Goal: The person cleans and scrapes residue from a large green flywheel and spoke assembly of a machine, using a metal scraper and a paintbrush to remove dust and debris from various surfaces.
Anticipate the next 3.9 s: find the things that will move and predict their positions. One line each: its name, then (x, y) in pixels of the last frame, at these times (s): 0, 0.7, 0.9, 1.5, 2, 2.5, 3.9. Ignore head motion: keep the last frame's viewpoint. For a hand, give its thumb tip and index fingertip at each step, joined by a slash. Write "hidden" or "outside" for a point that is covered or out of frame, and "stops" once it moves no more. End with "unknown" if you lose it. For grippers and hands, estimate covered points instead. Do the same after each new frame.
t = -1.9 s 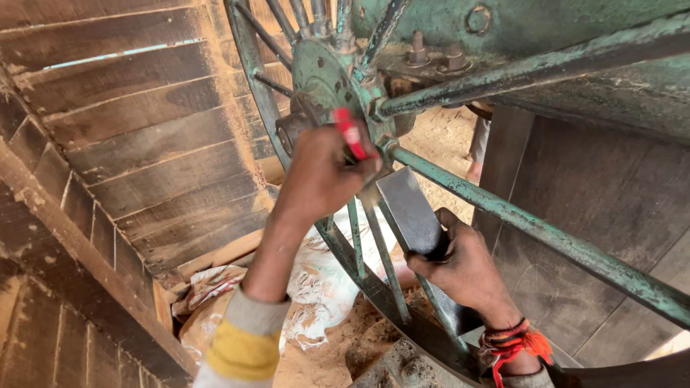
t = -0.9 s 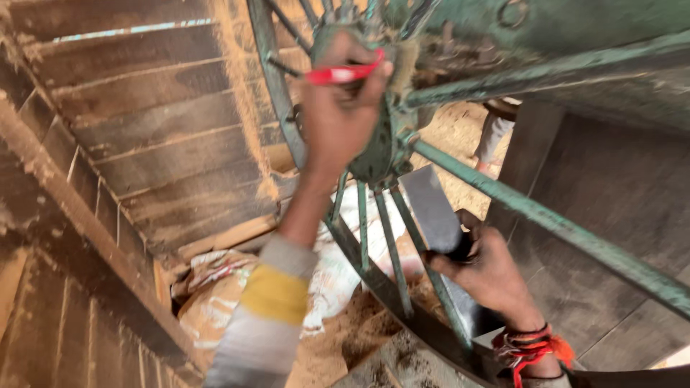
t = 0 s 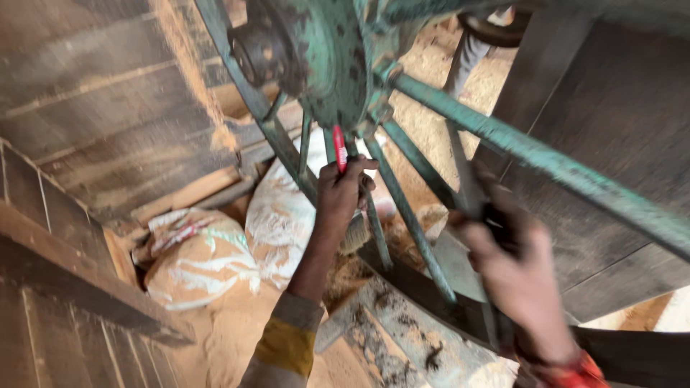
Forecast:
red-handled paintbrush: (345, 183) (385, 201) (391, 211) (400, 256) (399, 259) (392, 257) (332, 279)
flat metal scraper: (478, 221) (464, 216) (461, 216) (455, 213) (419, 172) (428, 179) (348, 304)
left hand: (364, 161)/(376, 165) (405, 180)/(397, 186) (412, 191)/(401, 198) (431, 237)/(423, 239) (427, 237)/(422, 239) (421, 243)/(410, 244) (346, 272)/(342, 285)
right hand: (464, 225)/(472, 181) (529, 264)/(514, 237) (521, 243)/(503, 226) (440, 202)/(437, 186) (435, 175)/(430, 174) (425, 174)/(417, 174) (399, 286)/(398, 278)

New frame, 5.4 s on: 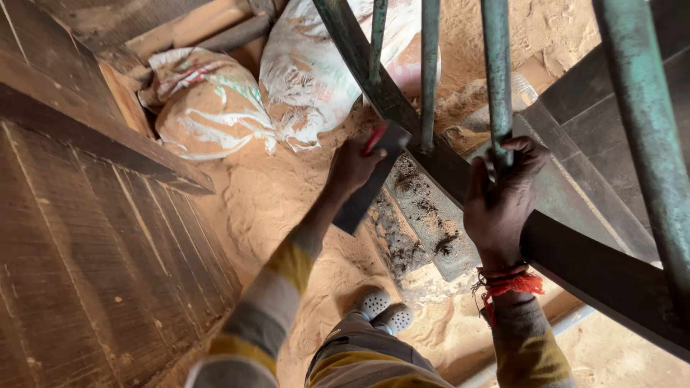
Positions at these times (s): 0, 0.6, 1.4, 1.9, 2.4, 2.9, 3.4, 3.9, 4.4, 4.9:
red-handled paintbrush: (367, 149) (398, 195) (410, 206) (398, 160) (408, 164) (408, 160) (411, 161) (409, 159) (407, 167) (403, 172)
flat metal scraper: (370, 180) (444, 205) (471, 203) (459, 192) (454, 184) (453, 186) (459, 186) (459, 188) (453, 182) (445, 187)
left hand: (386, 158)/(378, 149) (419, 168)/(420, 179) (435, 181)/(439, 199) (414, 157)/(418, 147) (420, 158)/(419, 143) (419, 157)/(416, 136) (423, 158)/(420, 142) (423, 153)/(418, 133) (421, 162)/(419, 143) (419, 172)/(414, 153)
right hand: (486, 153)/(510, 142) (439, 238)/(456, 191) (451, 225)/(467, 214) (452, 213)/(469, 212) (437, 210)/(454, 202) (434, 213)/(451, 182) (448, 210)/(459, 199) (446, 213)/(461, 189) (437, 208)/(450, 198) (436, 212)/(453, 186)

